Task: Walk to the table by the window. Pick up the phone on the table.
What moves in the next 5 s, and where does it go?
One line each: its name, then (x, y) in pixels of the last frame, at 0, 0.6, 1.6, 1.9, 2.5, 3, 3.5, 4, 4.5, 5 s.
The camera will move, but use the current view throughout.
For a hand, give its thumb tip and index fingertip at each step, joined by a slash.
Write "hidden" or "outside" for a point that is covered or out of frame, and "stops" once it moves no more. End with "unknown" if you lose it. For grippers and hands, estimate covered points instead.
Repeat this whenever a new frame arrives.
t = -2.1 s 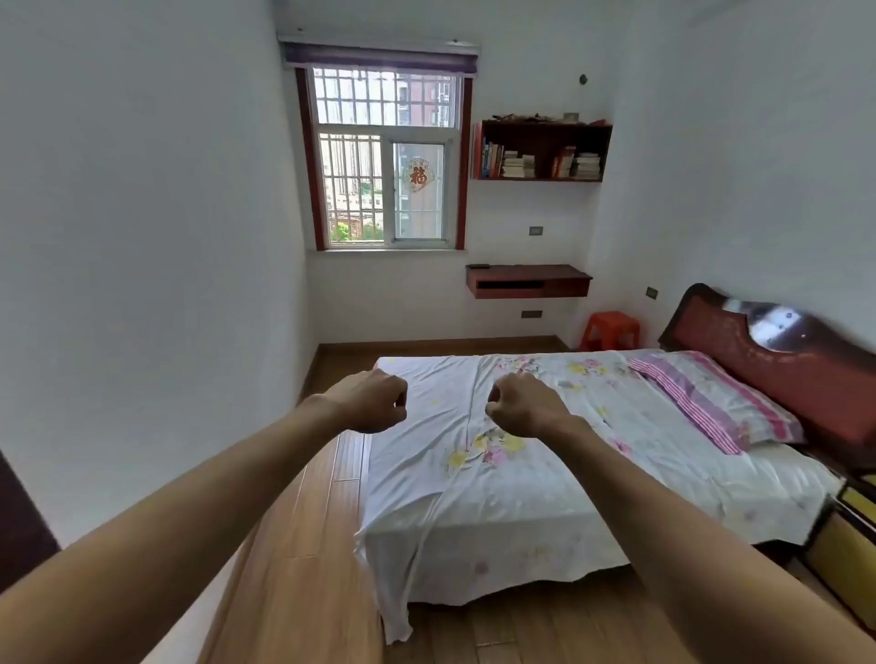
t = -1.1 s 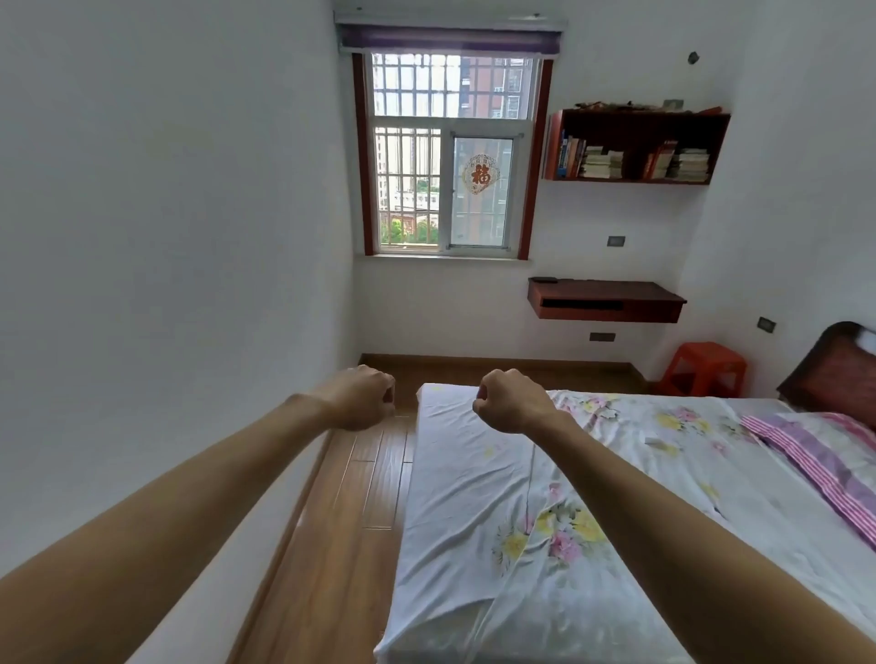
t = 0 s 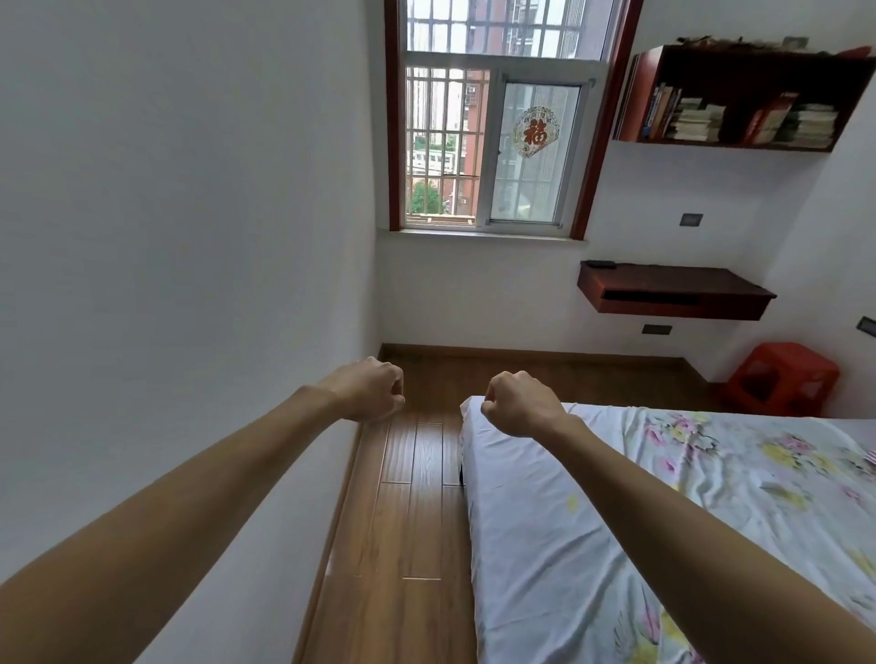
left hand: (403, 394)/(397, 397) (411, 313)/(405, 319) (441, 233)/(438, 238) (474, 213)/(472, 219) (511, 207)/(510, 212) (551, 207)/(548, 213) (582, 216)/(578, 221) (602, 225)/(600, 229) (595, 236)/(593, 240) (601, 253)/(600, 257)
right hand: (490, 402)/(495, 411) (466, 316)/(466, 323) (481, 243)/(483, 248) (500, 226)/(501, 230) (527, 216)/(527, 220) (562, 215)/(563, 219) (600, 224)/(601, 228) (619, 231)/(619, 235) (617, 239)/(616, 243) (609, 261)/(613, 256)

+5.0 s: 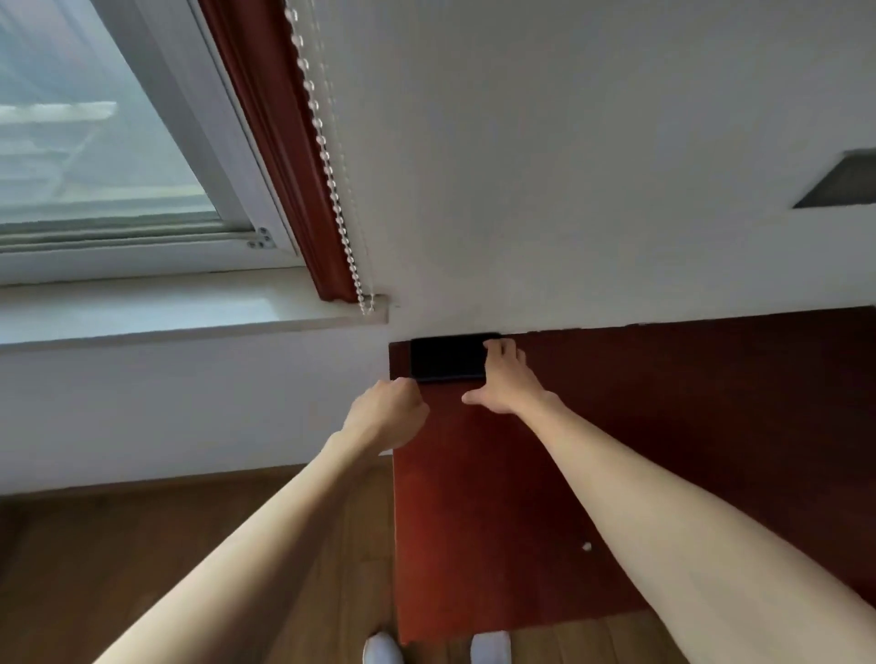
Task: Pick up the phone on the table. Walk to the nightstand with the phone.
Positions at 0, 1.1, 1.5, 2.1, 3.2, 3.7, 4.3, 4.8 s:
black smartphone with blue case: (454, 357) (437, 385) (416, 419) outside hidden hidden hidden hidden
left hand: (413, 405)/(413, 415) (397, 415)/(398, 423) (356, 428)/(363, 425) outside unknown
right hand: (463, 396)/(492, 341) (445, 430)/(473, 376) (405, 471)/(432, 425) outside unknown

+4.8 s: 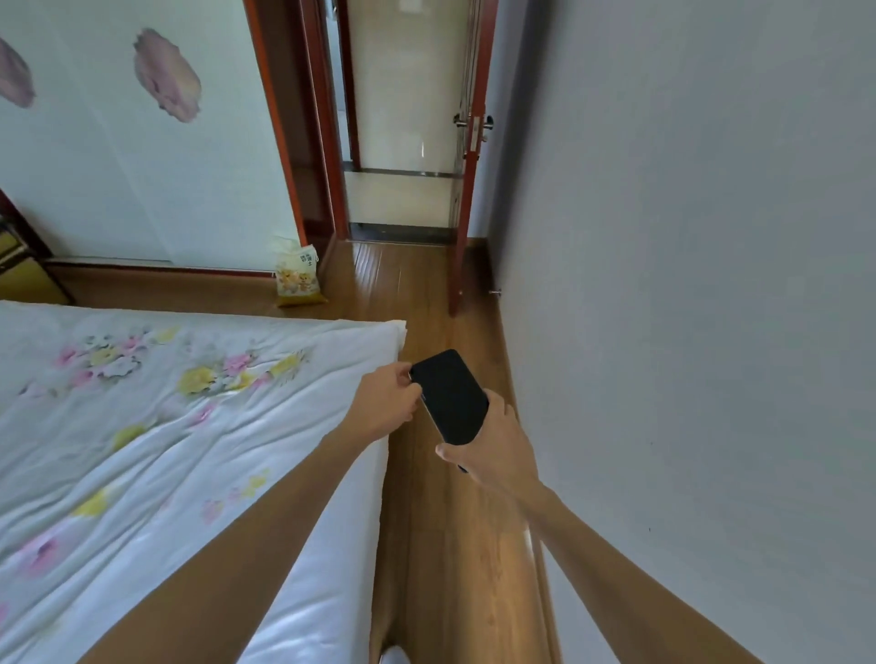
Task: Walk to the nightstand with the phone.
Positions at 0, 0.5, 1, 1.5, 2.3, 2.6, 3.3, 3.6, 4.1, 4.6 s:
black smartphone with blue case: (453, 400) (430, 283) (413, 220) (376, 179) (309, 148) (286, 144) (174, 127) (118, 124) (26, 122) outside
left hand: (420, 377)/(418, 366) (403, 269)/(397, 266) (389, 211)/(388, 215) (354, 174)/(354, 177) (297, 142)/(291, 148) (273, 142)/(271, 148) (153, 126)/(152, 131) (94, 125)/(90, 130) (2, 124)/outside outside
right hand: (433, 443)/(458, 401) (422, 306)/(439, 279) (414, 238)/(422, 218) (380, 194)/(381, 177) (324, 157)/(310, 148) (301, 152)/(285, 143) (188, 136)/(175, 126) (133, 133)/(119, 123) (43, 130)/(27, 120) outside

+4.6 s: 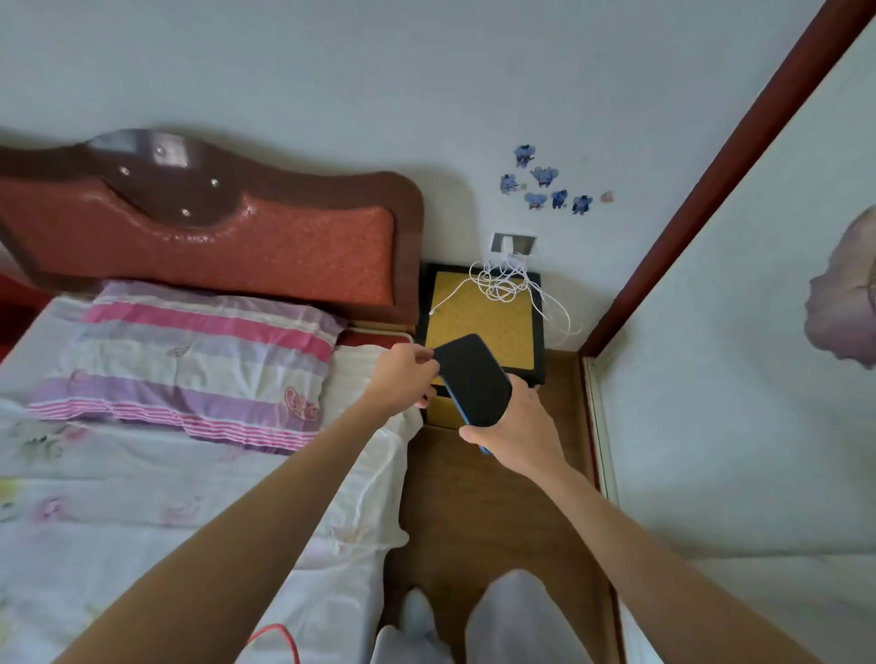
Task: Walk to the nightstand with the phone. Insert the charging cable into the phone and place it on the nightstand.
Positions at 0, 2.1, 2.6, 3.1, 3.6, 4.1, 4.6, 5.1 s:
black smartphone with blue case: (475, 385) (442, 323) (430, 328) (438, 300) (446, 287) (453, 279) (465, 272) (477, 271)
white charging cable: (501, 283) (501, 283) (501, 286) (495, 266) (498, 261) (502, 260) (498, 267) (497, 253)
left hand: (434, 362)/(435, 354) (413, 310)/(435, 307) (400, 318)/(424, 317) (417, 298)/(433, 286) (425, 285)/(441, 274) (429, 278)/(451, 266) (472, 256)/(475, 266) (483, 272)/(483, 271)
right hand: (461, 429)/(496, 375) (446, 302)/(445, 304) (440, 310)/(445, 311) (468, 271)/(463, 281) (473, 264)/(466, 269) (478, 259)/(470, 258) (494, 239)/(488, 237) (494, 240)/(490, 240)

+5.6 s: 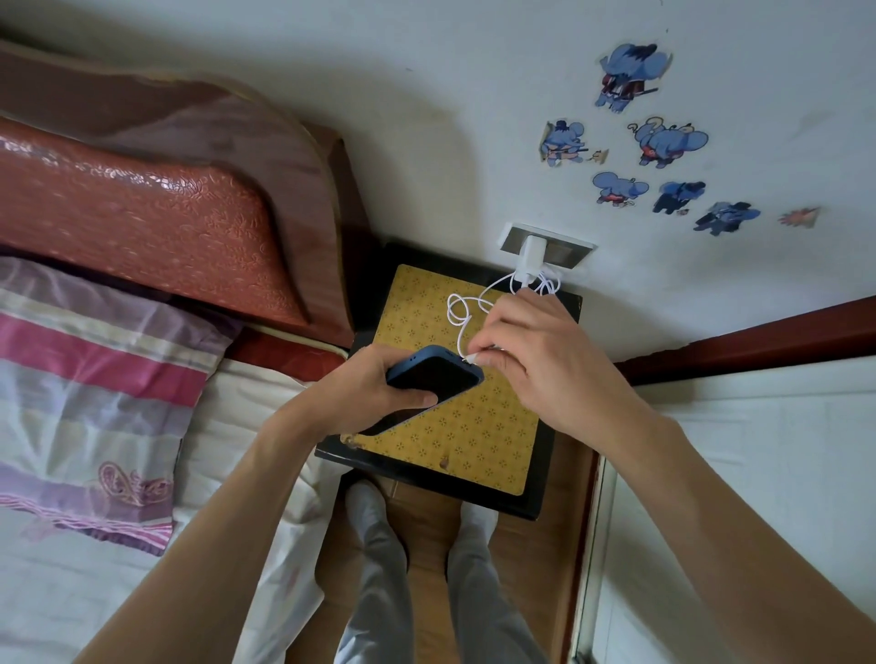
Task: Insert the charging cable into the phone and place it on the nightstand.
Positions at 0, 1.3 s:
black smartphone with blue case: (419, 387) (438, 416)
white charging cable: (479, 308) (508, 335)
right hand: (479, 358)/(475, 351) (462, 458)/(478, 401)

